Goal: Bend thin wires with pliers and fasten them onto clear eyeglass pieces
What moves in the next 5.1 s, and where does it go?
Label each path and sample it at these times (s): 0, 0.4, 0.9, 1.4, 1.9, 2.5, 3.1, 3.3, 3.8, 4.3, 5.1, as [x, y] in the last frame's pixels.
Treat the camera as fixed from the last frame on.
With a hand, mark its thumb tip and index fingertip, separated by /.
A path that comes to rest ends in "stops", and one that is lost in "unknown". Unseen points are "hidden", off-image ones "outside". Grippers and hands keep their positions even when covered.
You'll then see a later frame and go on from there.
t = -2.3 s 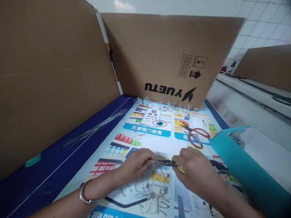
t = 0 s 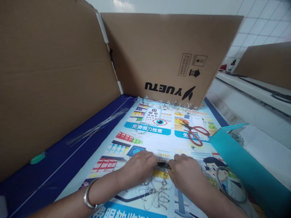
yellow-handled needle-nose pliers: [167, 165] [168, 166] [177, 158] [175, 166] [171, 163] [170, 162] [170, 163] [169, 162] [167, 161] [166, 163] [170, 160]
thin wire assembly with clear pieces: [156, 173] [157, 174] [156, 168] [156, 170] [156, 170] [155, 171] [153, 171] [153, 171] [151, 170] stops
left hand: [149, 164]/[152, 167] [151, 164]/[154, 168] [150, 155]/[150, 158] [153, 157]/[153, 160] [154, 158]/[159, 158] [156, 158]/[159, 160] [155, 156]/[157, 161] [155, 154]/[156, 160] [153, 150]/[153, 157] [150, 150]/[152, 156] [153, 151]/[153, 157]
right hand: [171, 168]/[173, 170] [172, 167]/[173, 169] [179, 160]/[182, 161] [178, 167]/[180, 168] [177, 164]/[177, 167] [175, 162]/[177, 166] [176, 163]/[176, 165] [175, 163]/[176, 165] [173, 161]/[174, 164] [171, 163]/[172, 165] [172, 160]/[174, 161]

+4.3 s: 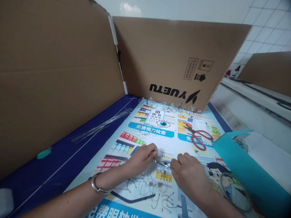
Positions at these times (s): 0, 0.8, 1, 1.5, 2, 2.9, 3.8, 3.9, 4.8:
yellow-handled needle-nose pliers: [170, 165] [174, 163] [176, 160] [171, 164] [170, 165] [170, 165] [173, 168] [173, 168] [174, 164]
right hand: [175, 166]/[175, 168] [176, 163]/[178, 164] [177, 161]/[180, 163] [176, 165]/[176, 166] [177, 165]/[176, 166] [177, 167]/[176, 168] [174, 169]/[177, 174] [175, 171]/[178, 175] [175, 167]/[177, 170]

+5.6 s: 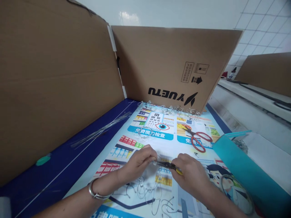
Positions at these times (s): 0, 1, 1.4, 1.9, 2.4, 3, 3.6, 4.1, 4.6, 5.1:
thin wire assembly with clear pieces: [152, 172] [152, 174] [152, 174] [151, 174] [152, 174] [153, 172] [155, 173] [158, 170] [158, 170] [154, 172]
left hand: [154, 157]/[156, 161] [155, 156]/[154, 162] [155, 157]/[155, 163] [154, 159]/[155, 164] [154, 159]/[155, 163] [153, 159]/[158, 161] [154, 162]/[160, 163] [155, 165]/[160, 167] [156, 168]/[163, 169] [156, 159]/[158, 161]
right hand: [174, 168]/[175, 169] [174, 169]/[175, 170] [173, 170]/[175, 171] [173, 171]/[175, 173] [173, 171]/[174, 174] [175, 168]/[177, 170] [177, 169]/[178, 172] [179, 167]/[181, 169] [179, 167]/[181, 169] [178, 169]/[178, 171]

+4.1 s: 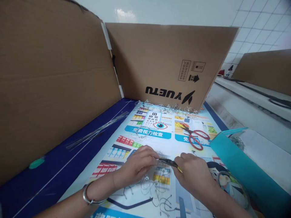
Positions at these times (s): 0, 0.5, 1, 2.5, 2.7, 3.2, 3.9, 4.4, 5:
yellow-handled needle-nose pliers: [174, 163] [174, 164] [171, 166] [168, 169] [168, 169] [170, 167] stops
thin wire assembly with clear pieces: [156, 170] [156, 169] [152, 171] stops
left hand: [152, 164]/[158, 166] [154, 167]/[160, 168] [153, 158]/[156, 160] [153, 156]/[152, 162] [152, 156]/[152, 162] [152, 164]/[156, 160] [150, 165]/[152, 167] [150, 163]/[152, 166] [152, 165]/[153, 169]
right hand: [177, 166]/[179, 168] [176, 165]/[179, 167] [175, 167]/[176, 169] [171, 170]/[172, 171] [171, 170]/[172, 172] [173, 167]/[175, 170] [174, 169]/[175, 170] [174, 168]/[176, 170] [176, 168]/[177, 171]

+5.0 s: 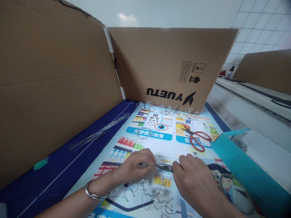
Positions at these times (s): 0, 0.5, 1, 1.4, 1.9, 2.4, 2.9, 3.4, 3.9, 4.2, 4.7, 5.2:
left hand: [153, 167]/[153, 170] [153, 166]/[154, 171] [153, 167]/[155, 171] [152, 166]/[154, 170] [153, 166]/[154, 170] [152, 167]/[153, 171] [154, 165]/[155, 168] [155, 162]/[153, 163] [154, 162]/[152, 164] [155, 166]/[151, 166] stops

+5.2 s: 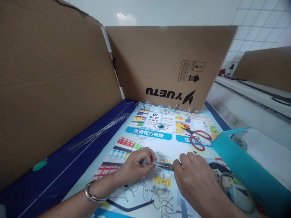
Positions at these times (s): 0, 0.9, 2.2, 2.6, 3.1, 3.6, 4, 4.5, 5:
yellow-handled needle-nose pliers: [171, 167] [171, 166] [173, 169] [174, 168] [172, 161] [175, 157] stops
thin wire assembly with clear pieces: [152, 171] [152, 172] [153, 174] [153, 173] [155, 166] [152, 163] [152, 163] [150, 165] [153, 166]
left hand: [153, 164]/[149, 167] [153, 165]/[148, 167] [154, 167]/[148, 169] [154, 167]/[149, 170] [153, 158]/[150, 160] [152, 153]/[150, 155] [150, 149]/[151, 153] [148, 153]/[152, 153] [148, 163]/[154, 162]
right hand: [179, 169]/[178, 170] [182, 170]/[178, 170] [178, 170]/[180, 173] [177, 170]/[180, 172] [175, 162]/[177, 163] [175, 158]/[177, 161] [175, 158]/[177, 160] [175, 158]/[176, 159] [175, 159]/[175, 158]

